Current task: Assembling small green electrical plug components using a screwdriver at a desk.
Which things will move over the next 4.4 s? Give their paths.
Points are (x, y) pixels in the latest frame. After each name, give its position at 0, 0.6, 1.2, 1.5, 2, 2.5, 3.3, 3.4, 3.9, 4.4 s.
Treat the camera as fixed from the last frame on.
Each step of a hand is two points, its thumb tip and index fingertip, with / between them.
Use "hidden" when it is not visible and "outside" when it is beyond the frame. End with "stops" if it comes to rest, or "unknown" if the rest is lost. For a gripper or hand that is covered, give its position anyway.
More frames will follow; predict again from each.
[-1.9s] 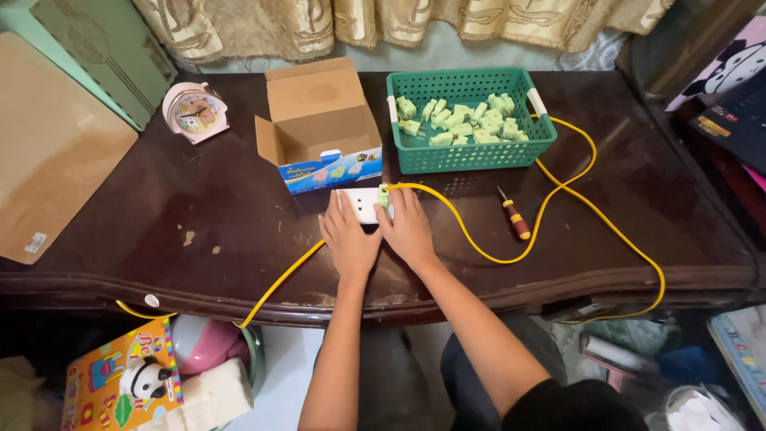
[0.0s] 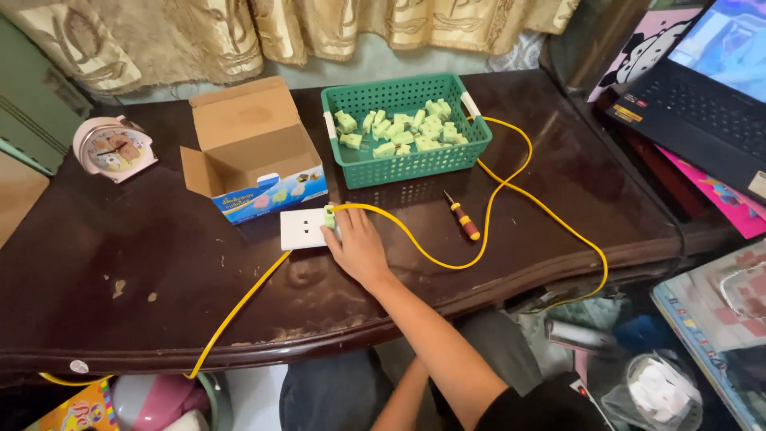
left hand: (499, 407)/(491, 384) (341, 364)/(335, 356) (239, 391)/(234, 388) (223, 394)/(230, 380) (229, 367)/(230, 365) (270, 338)/(267, 343) (334, 244)/(285, 219) stops

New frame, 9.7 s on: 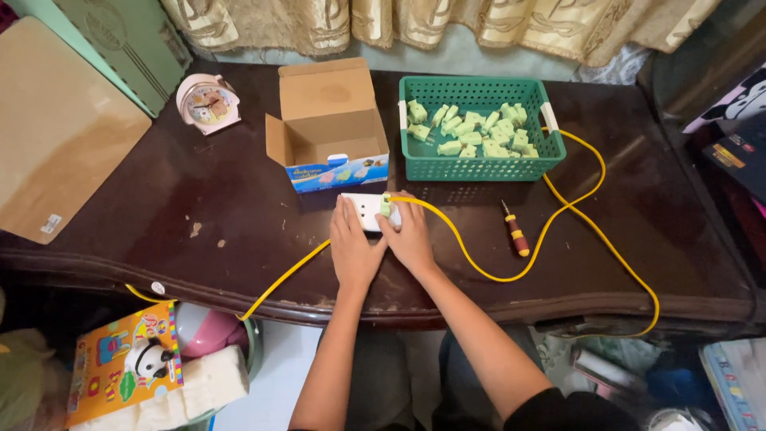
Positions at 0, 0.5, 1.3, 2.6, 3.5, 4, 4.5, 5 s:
light green plug on a yellow cord: (387, 206) (387, 207) (387, 208) (388, 199) (450, 245) stops
red and yellow screwdriver: (516, 231) (516, 231) (516, 231) (516, 231) (514, 226) (490, 220) (474, 224) (463, 224)
left hand: (389, 230)/(347, 199) (388, 231)/(348, 200) (389, 230)/(348, 200) (394, 231)/(348, 200) (450, 257)/(446, 241) stops
right hand: (378, 218)/(386, 197) (379, 219)/(388, 197) (378, 220)/(390, 196) (376, 207)/(386, 190) (504, 236)/(520, 234) (486, 224)/(499, 210) (471, 220)/(476, 205) (463, 222)/(464, 200)

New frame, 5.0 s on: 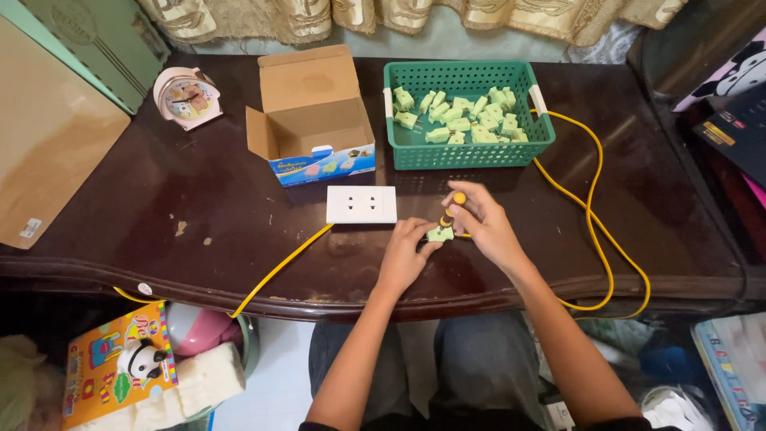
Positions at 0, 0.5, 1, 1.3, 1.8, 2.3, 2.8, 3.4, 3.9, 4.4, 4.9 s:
right hand: (451, 208)/(452, 186) (443, 206)/(437, 193) (446, 210)/(447, 190) (444, 208)/(450, 201) (436, 212)/(425, 195) (438, 204)/(434, 196) (448, 206)/(427, 197) (448, 202)/(433, 194) (450, 194)/(434, 187) (446, 199)/(439, 195) (441, 208)/(448, 200)

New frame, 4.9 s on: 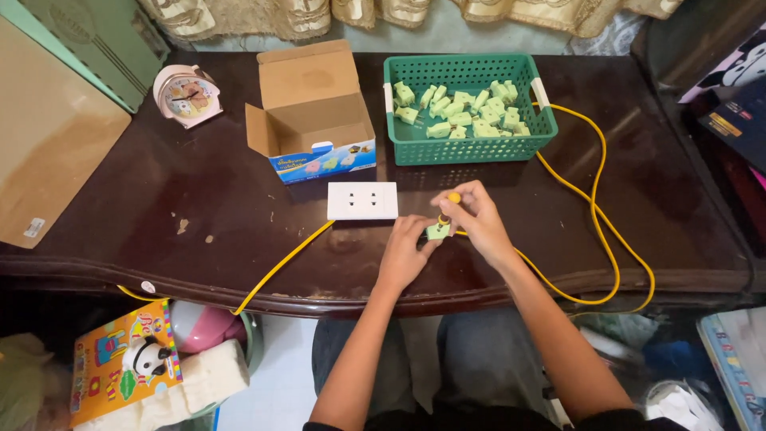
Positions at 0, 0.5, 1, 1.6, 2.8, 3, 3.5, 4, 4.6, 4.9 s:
light green plug on a yellow cord: (438, 231) (439, 231) (437, 233) (437, 232) (440, 255) (444, 257) (444, 257) (439, 257) (433, 236) (435, 238)
red and yellow screwdriver: (449, 210) (453, 211) (453, 212) (451, 210) (460, 203) (461, 204) (498, 198) (493, 212) stops
left hand: (440, 244)/(437, 225) (439, 245)/(436, 226) (439, 246)/(437, 226) (439, 245)/(436, 225) (451, 252)/(433, 226) (452, 240)/(436, 218) (452, 237)/(432, 214) (443, 275)/(433, 246) (434, 245)/(428, 231) (435, 229)/(437, 228)
right hand: (442, 203)/(450, 195) (447, 204)/(457, 194) (448, 203)/(454, 193) (449, 202)/(449, 195) (468, 193)/(469, 188) (471, 193)/(471, 189) (509, 195)/(510, 190) (495, 225)/(504, 214) (451, 244)/(453, 242) (451, 243)/(453, 243)

